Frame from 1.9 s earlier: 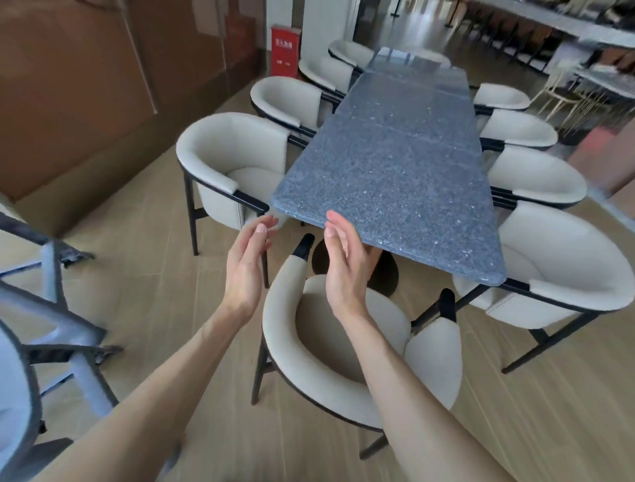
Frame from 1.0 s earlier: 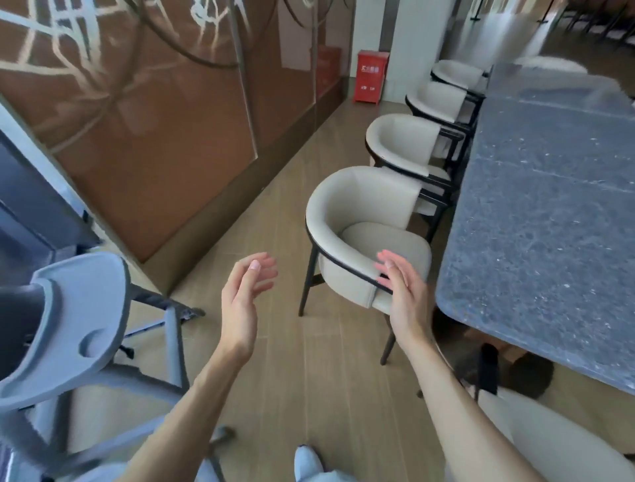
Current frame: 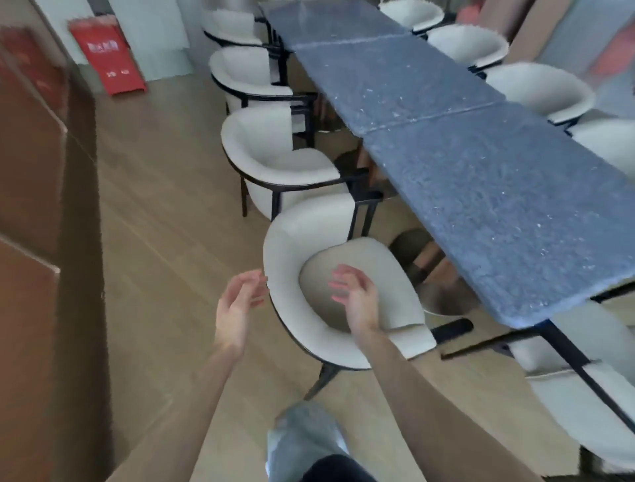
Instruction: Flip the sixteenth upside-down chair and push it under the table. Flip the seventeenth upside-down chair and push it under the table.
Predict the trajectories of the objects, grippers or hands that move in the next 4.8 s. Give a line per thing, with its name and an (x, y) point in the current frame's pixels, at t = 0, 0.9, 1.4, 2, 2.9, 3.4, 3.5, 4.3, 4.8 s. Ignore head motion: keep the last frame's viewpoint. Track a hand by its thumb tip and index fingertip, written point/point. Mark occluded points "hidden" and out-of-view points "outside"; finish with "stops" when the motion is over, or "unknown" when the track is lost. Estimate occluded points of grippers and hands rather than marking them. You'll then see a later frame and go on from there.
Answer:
cream armchair with black frame: (342, 283) (342, 283) (341, 284) (336, 297) (342, 309) stops
left hand: (255, 281)/(265, 276) (286, 261)/(275, 268) (288, 261)/(280, 264) (279, 274)/(275, 279) (277, 226)/(282, 224) (228, 144)/(242, 145) (215, 125)/(229, 124) (225, 79)/(233, 83) (240, 125)/(234, 133)
right hand: (344, 275)/(336, 271) (303, 314)/(294, 335) (301, 306)/(297, 324) (293, 323)/(289, 338) (299, 273)/(314, 286) (245, 164)/(262, 166) (235, 147)/(253, 150) (251, 99)/(262, 106) (247, 150)/(249, 164)

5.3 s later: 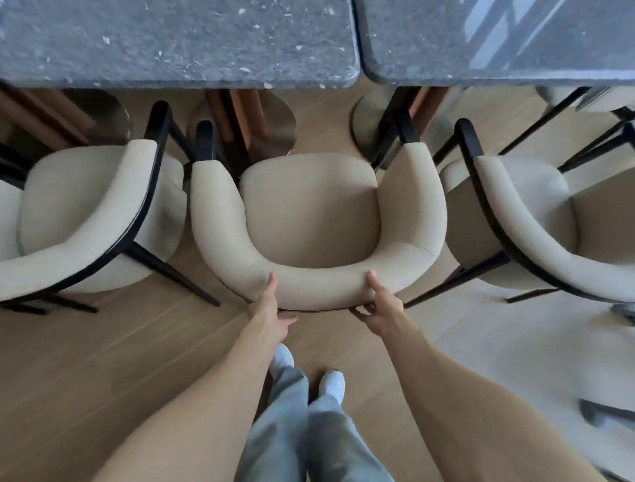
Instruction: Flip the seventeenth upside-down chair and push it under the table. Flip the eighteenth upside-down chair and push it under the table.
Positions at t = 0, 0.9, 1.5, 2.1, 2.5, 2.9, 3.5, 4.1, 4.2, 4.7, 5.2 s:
cream armchair with black frame: (316, 224) (308, 235) (310, 234) (310, 223) (317, 222) stops
cream armchair with black frame: (84, 219) (84, 219) (84, 219) (84, 219) (84, 219) (84, 219) (84, 219) (84, 219) (84, 219) (76, 217) (71, 218)
left hand: (279, 269)/(270, 295) (259, 286)/(244, 299) (259, 296)/(250, 303) (264, 296)/(260, 297) (246, 232)/(256, 236) outside outside outside outside outside outside
right hand: (363, 271)/(371, 289) (339, 298)/(349, 309) (341, 295)/(350, 305) (345, 281)/(351, 295) (333, 230)/(329, 230) (184, 159)/(168, 149) outside outside outside outside/(32, 284) outside/(11, 287)

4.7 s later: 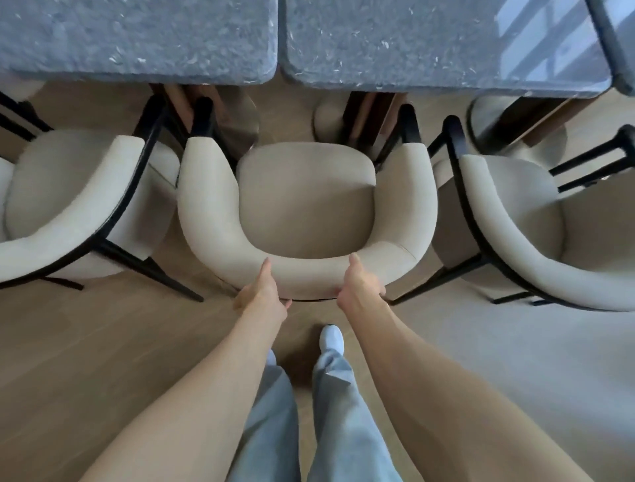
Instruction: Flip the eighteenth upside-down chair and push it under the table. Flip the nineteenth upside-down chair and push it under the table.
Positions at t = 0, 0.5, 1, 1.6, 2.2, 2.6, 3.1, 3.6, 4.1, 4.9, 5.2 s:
cream armchair with black frame: (308, 212) (304, 212) (305, 222) (316, 224) stops
cream armchair with black frame: (69, 204) (69, 204) (69, 204) (69, 204) (69, 204) (69, 204) (69, 204) (69, 204) outside (16, 222) (22, 223)
left hand: (271, 254)/(257, 282) (276, 259)/(271, 276) (278, 274)/(270, 288) (179, 271)/(183, 266) outside outside outside outside outside outside outside
right hand: (349, 255)/(359, 278) (344, 264)/(350, 281) (349, 277)/(350, 294) (302, 298)/(304, 305) outside outside outside outside/(37, 271) outside outside outside

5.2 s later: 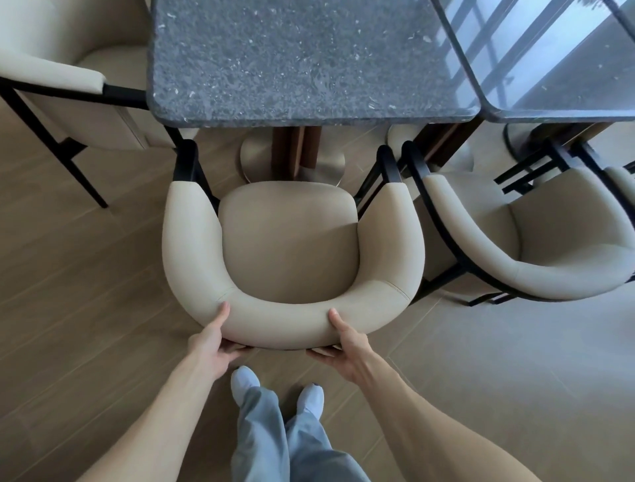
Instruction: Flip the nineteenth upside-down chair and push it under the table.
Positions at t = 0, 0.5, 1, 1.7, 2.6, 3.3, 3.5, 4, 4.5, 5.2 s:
cream armchair with black frame: (79, 70) (79, 70) (79, 70) (79, 70) (79, 70) (79, 70) (79, 70) (91, 48) (65, 53) (59, 47)
left hand: (233, 301)/(228, 320) (215, 303)/(210, 318) (125, 282)/(131, 283) outside outside outside outside outside outside outside
right hand: (322, 311)/(330, 326) (306, 315)/(313, 329) (194, 340)/(198, 355) outside outside outside outside outside outside outside

